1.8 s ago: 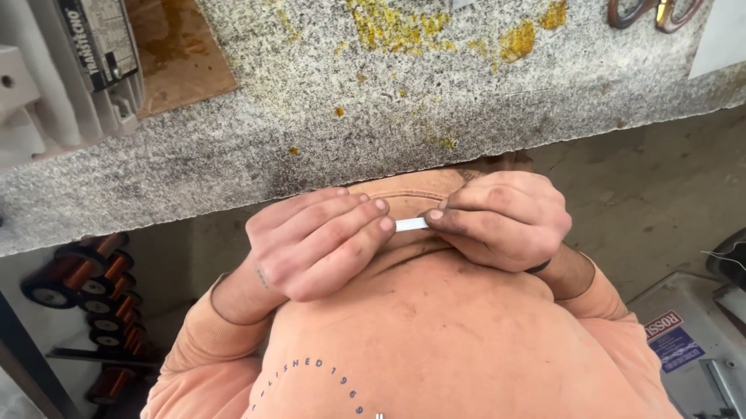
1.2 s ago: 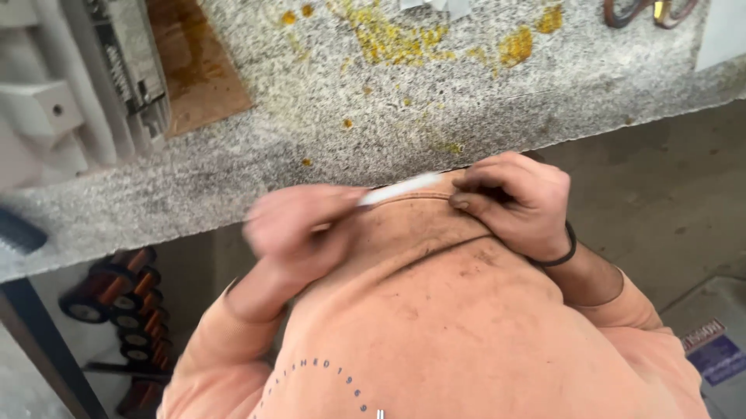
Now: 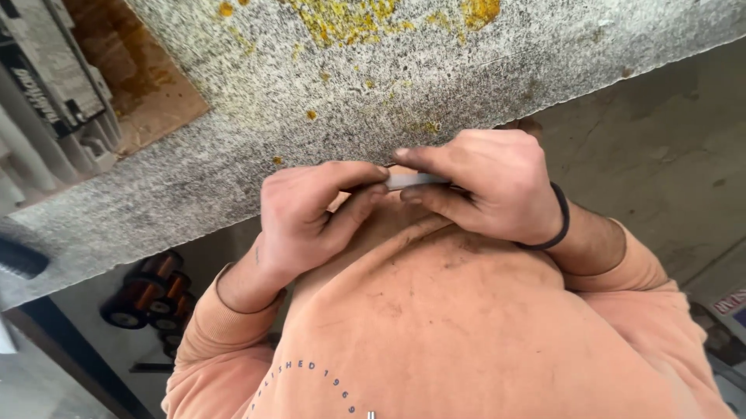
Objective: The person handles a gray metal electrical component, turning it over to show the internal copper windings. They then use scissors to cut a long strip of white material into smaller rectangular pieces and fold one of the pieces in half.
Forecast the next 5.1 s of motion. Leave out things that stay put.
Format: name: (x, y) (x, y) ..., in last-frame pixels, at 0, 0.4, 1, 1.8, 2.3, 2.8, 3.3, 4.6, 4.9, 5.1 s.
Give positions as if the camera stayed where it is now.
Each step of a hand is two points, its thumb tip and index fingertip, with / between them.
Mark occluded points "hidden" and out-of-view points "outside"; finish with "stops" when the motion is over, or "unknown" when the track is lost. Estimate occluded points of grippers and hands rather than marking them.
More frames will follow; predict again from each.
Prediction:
white insulation strip: (414, 180) (374, 190) (368, 198) (357, 208) (345, 208) (351, 212) (342, 213) (365, 259) (332, 242) (240, 159)
left hand: (386, 196)/(387, 178) (386, 201)/(380, 183) (379, 192)/(374, 181) (345, 207)/(340, 205) (364, 213)/(346, 198) (352, 209)/(359, 193) (337, 215)/(344, 200) (377, 247)/(374, 235) (366, 222)/(355, 209) (286, 143)/(269, 135)
right hand: (409, 199)/(408, 167) (404, 186)/(404, 172) (406, 180)/(404, 171) (412, 197)/(418, 187) (389, 198)/(392, 181) (392, 199)/(395, 192) (393, 196)/(392, 179) (404, 183)/(400, 176) (386, 174)/(384, 159) (373, 114)/(375, 80)

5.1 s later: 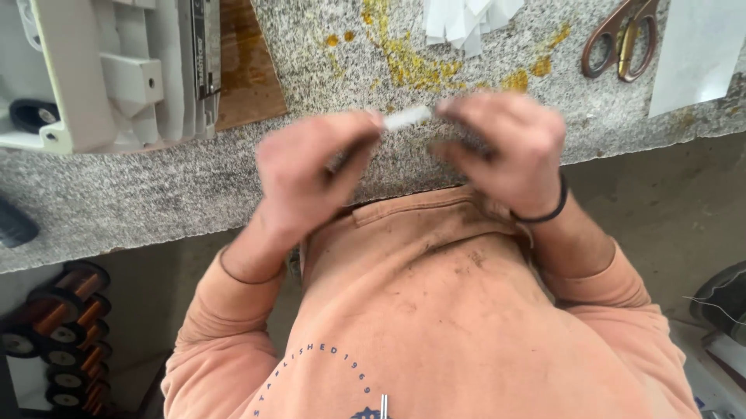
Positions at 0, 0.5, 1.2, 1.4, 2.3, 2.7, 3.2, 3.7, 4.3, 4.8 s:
white insulation strip: (399, 120) (337, 64) stops
white insulation strip: hidden hidden (438, 167) (435, 185) (432, 222) (419, 231) (419, 219) (416, 229) (481, 200) (462, 202)
left hand: (375, 137)/(377, 123) (366, 98)/(356, 67) (421, 174)/(427, 155) (424, 191)/(429, 172) (418, 216)/(412, 215) (387, 227)/(381, 225) (400, 227)/(404, 212) (400, 220)/(394, 221) (448, 211)/(446, 191) (444, 217)/(462, 188)
right hand: (437, 135)/(450, 108) (426, 29)/outside (449, 168)/(463, 156) (439, 192)/(453, 174) (438, 217)/(453, 215) (444, 226)/(457, 226) (432, 219)/(429, 209) (428, 232)/(432, 222) (471, 201)/(476, 188) (455, 209)/(465, 188)

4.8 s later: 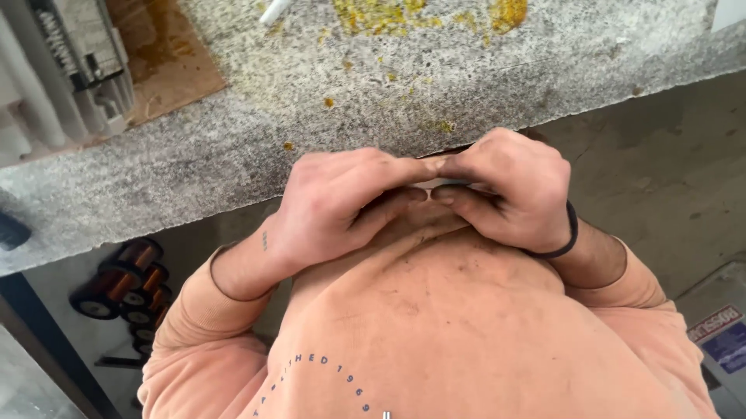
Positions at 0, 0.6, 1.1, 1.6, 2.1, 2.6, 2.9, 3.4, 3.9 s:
white insulation strip: (436, 184) (421, 183) (419, 189) (404, 200) (405, 189) (396, 190) (391, 184) (320, 35) (282, 2)
left hand: (416, 203)/(431, 170) (401, 186)/(412, 169) (408, 194)/(411, 182) (378, 208)/(376, 198) (375, 204)/(365, 195) (369, 201)/(376, 181) (356, 198)/(365, 176) (299, 71)/(277, 73) (288, 65)/(262, 32)
right hand: (435, 188)/(444, 162) (427, 177)/(434, 166) (426, 186)/(429, 174) (426, 198)/(433, 187) (420, 192)/(434, 170) (406, 186)/(412, 175) (404, 184)/(412, 171) (428, 0)/outside outside

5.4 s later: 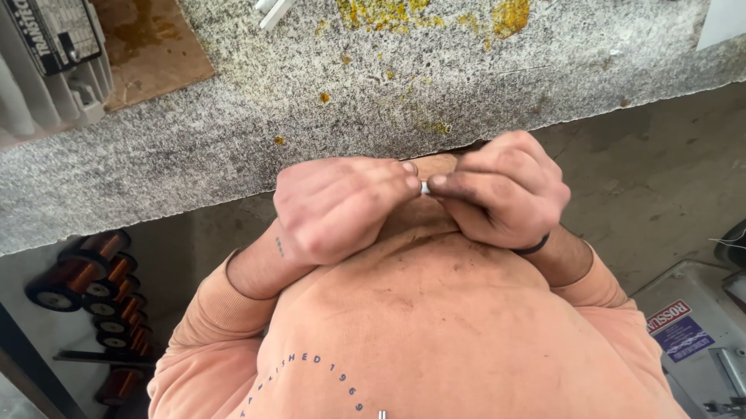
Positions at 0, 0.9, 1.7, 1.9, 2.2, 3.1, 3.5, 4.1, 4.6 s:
white insulation strip: (424, 187) (410, 192) (358, 196) (434, 168) (516, 167) (427, 176) (422, 179) (413, 202) (417, 202)
left hand: (402, 185)/(406, 176) (381, 192)/(382, 187) (340, 219)/(315, 226) (392, 189)/(380, 187) (464, 204)/(440, 181) (404, 182)/(419, 161) (404, 183)/(413, 171) (391, 204)/(394, 197) (382, 206)/(377, 204)
right hand: (430, 174)/(444, 172) (428, 199)/(445, 187) (471, 190)/(485, 187) (475, 163)/(488, 145) (522, 177)/(526, 149) (435, 176)/(441, 162) (431, 175)/(438, 163) (429, 202)/(439, 191) (434, 198)/(461, 191)

